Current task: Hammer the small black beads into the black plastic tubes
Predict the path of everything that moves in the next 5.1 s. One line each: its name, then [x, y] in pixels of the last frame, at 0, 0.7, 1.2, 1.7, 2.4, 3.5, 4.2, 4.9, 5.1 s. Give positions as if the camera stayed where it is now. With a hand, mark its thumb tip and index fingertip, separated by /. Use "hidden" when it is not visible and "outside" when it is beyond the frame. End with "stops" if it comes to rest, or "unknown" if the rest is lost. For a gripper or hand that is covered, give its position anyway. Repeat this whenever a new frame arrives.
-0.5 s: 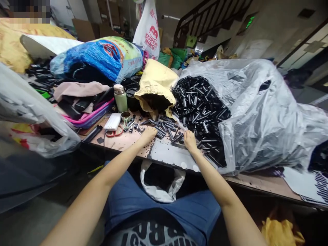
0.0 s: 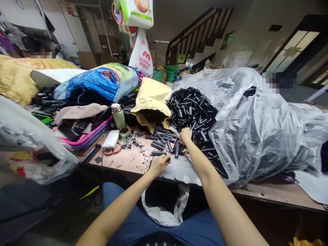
small hammer with black handle: hidden [197, 168] [197, 168] [197, 168] [197, 168] [187, 170] [201, 172] stops
black beaded roller insert: [165, 157] [165, 154] [167, 164] [170, 169] [173, 168] [175, 173] hidden hidden hidden
black plastic tube shell: [180, 131] [171, 145] [177, 166] [174, 168] [176, 166] [177, 173] hidden hidden hidden
black beaded roller insert: [158, 153] [158, 153] [158, 153] [158, 153] [158, 153] [158, 153] [164, 160] [164, 163] [165, 166]
black plastic tube shell: hidden hidden hidden hidden hidden hidden [174, 150] [173, 163] [171, 165]
left hand: [169, 162]/[171, 155] [168, 154]/[169, 152] [170, 153]/[173, 152] [174, 156]/[176, 157] [172, 171]/[176, 165] [176, 173]/[178, 170] [168, 161]/[166, 161] [167, 153]/[168, 152] [167, 154]/[170, 154]
right hand: [180, 131]/[180, 131] [172, 145]/[166, 151] [172, 180]/[177, 151] [169, 184]/[174, 153] [176, 173]/[182, 160] [192, 181]/[194, 186] [172, 152]/[171, 153] [169, 175]/[174, 149] [166, 182]/[172, 151]

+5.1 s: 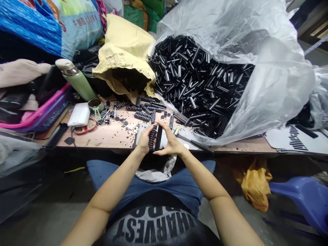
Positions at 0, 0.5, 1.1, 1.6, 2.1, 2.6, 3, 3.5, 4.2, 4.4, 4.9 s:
small hammer with black handle: [192, 141] [192, 141] [192, 141] [193, 141] [180, 144] [170, 144] [188, 140] [193, 143] stops
black beaded roller insert: [152, 138] [155, 140] [156, 142] [165, 138] [163, 138] [164, 140] hidden hidden hidden hidden hidden
black plastic tube shell: [158, 137] [158, 139] [158, 140] [167, 137] [166, 137] [166, 139] hidden hidden hidden hidden hidden
black beaded roller insert: [171, 122] [171, 122] [171, 122] [171, 122] [171, 122] [171, 122] [173, 123] [161, 124] [149, 132] [149, 135] [150, 139]
black plastic tube shell: hidden hidden hidden hidden hidden hidden hidden [188, 117] [160, 138] [158, 138] [154, 137]
left hand: [154, 125]/[157, 124] [159, 127]/[161, 130] [160, 129]/[161, 131] [163, 142]/[166, 137] [162, 141]/[167, 137] [167, 144]/[171, 136] [169, 126]/[176, 125] [162, 121]/[160, 124] [155, 124]/[154, 123] [153, 124]/[155, 122] [155, 125]/[157, 128]
right hand: [155, 154]/[159, 122] [154, 154]/[158, 124] [155, 152]/[158, 127] [174, 142]/[179, 132] [180, 143]/[182, 146] [170, 144]/[172, 147] [188, 137]/[190, 139] [185, 119]/[189, 115] [155, 151]/[161, 122] [154, 155]/[160, 122] [151, 152]/[154, 123]

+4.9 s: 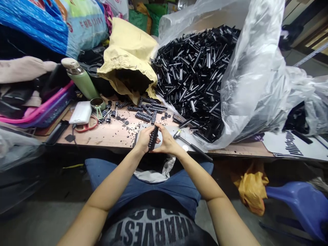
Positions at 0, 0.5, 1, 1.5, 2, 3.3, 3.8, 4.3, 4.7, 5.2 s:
small hammer with black handle: [192, 146] [192, 146] [179, 144] [168, 142] [184, 145] stops
black beaded roller insert: [152, 139] [161, 135] [160, 137] [159, 138] [155, 168] hidden hidden hidden hidden hidden
black plastic tube shell: [155, 137] [164, 134] [163, 137] [161, 137] [156, 169] hidden hidden hidden hidden hidden
black beaded roller insert: [153, 118] [153, 118] [153, 118] [153, 118] [155, 117] [153, 132] [147, 132] [150, 134] [149, 135] [148, 131]
black plastic tube shell: hidden hidden hidden hidden [180, 121] [156, 126] [152, 126] [159, 148] [164, 145] [166, 147]
left hand: [156, 126]/[157, 129] [160, 140]/[164, 134] [158, 141]/[163, 136] [163, 144]/[167, 138] [155, 119]/[155, 117] [151, 131]/[154, 130] [151, 129]/[151, 129] [159, 147]/[158, 141] [149, 136]/[147, 132] [147, 119]/[152, 121]
right hand: [151, 152]/[155, 123] [166, 144]/[171, 131] [178, 144]/[178, 149] [166, 143]/[167, 145] [179, 125]/[183, 123] [166, 135]/[163, 132] [152, 130]/[151, 132] [163, 148]/[164, 139] [158, 151]/[167, 134] [162, 156]/[167, 133]

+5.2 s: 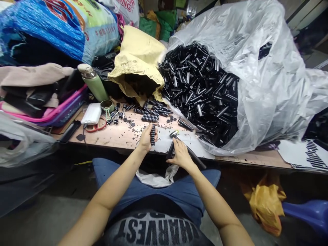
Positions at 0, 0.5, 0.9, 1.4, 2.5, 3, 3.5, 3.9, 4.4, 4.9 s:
small hammer with black handle: [189, 150] [189, 150] [189, 150] [189, 147] [179, 143] [184, 139] stops
black beaded roller insert: [153, 135] [157, 143] [157, 144] [161, 140] hidden hidden hidden hidden hidden hidden
black plastic tube shell: [170, 151] [160, 141] [160, 143] [164, 140] hidden hidden hidden hidden hidden hidden
black beaded roller insert: [149, 120] [149, 120] [149, 120] [149, 120] [148, 119] [149, 127] [158, 125] [149, 128] [163, 135] [159, 142]
black plastic tube shell: hidden hidden hidden hidden [184, 125] [184, 124] [169, 123] [156, 125] [169, 132] [163, 139]
left hand: [152, 123]/[157, 124] [161, 129]/[163, 131] [163, 133]/[165, 134] [160, 143]/[164, 138] [150, 127]/[153, 125] [153, 129]/[152, 127] [165, 124]/[163, 126] [158, 128]/[156, 130] [168, 137]/[169, 130] [164, 126]/[169, 131]
right hand: [166, 160]/[172, 137] [157, 155]/[161, 127] [157, 154]/[161, 130] [186, 146]/[188, 147] [179, 143]/[182, 146] [187, 128]/[186, 127] [174, 126]/[175, 128] [172, 136]/[171, 138] [174, 128]/[169, 129] [162, 148]/[166, 128]

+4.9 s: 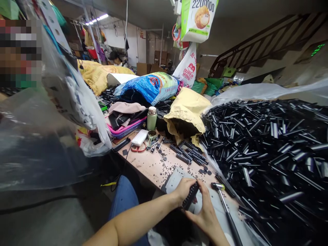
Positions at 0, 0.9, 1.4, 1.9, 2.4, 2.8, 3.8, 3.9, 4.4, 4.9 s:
small hammer with black handle: [227, 213] [227, 213] [229, 221] [225, 233] [199, 220] [219, 215] [228, 220] stops
black beaded roller insert: [183, 159] [183, 159] [183, 159] [183, 159] [183, 159] [186, 164] [192, 180] [191, 179] [189, 181] [191, 190]
black plastic tube shell: hidden hidden hidden hidden hidden hidden [219, 185] [211, 188] [208, 192] [222, 199]
left hand: [196, 178]/[200, 187] [195, 190]/[197, 189] [187, 195]/[195, 192] [187, 196]/[194, 192] [198, 211]/[199, 195] unknown
right hand: [187, 206]/[197, 182] [187, 201]/[195, 183] [227, 221]/[230, 226] [219, 245]/outside [195, 231]/[196, 234] [220, 225]/[225, 231] [206, 186]/[206, 186] [196, 189]/[196, 188] [183, 203]/[195, 177] [192, 202]/[205, 183]

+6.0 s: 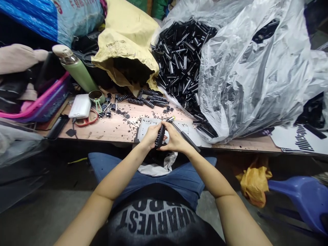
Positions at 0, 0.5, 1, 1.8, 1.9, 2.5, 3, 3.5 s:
small hammer with black handle: [184, 135] [184, 135] [181, 138] [182, 130] stops
black beaded roller insert: [158, 137] [164, 133] [164, 129] [157, 151] [157, 151] hidden hidden hidden
black plastic tube shell: [161, 135] [166, 131] [167, 128] [159, 149] [159, 149] hidden hidden hidden
black beaded roller insert: [135, 102] [135, 102] [135, 102] [135, 102] [134, 101] [142, 105] [151, 123] [156, 129]
black plastic tube shell: hidden hidden hidden hidden hidden [165, 99] [162, 121] [159, 128]
left hand: [163, 120]/[163, 128] [163, 133]/[166, 126] [160, 133]/[166, 129] unknown
right hand: [159, 148]/[160, 121] [161, 139]/[166, 122] [185, 141]/[185, 143] [183, 134]/[185, 136] [184, 133]/[186, 135] [162, 105]/[161, 106] [157, 134]/[162, 105] [155, 145]/[159, 113]

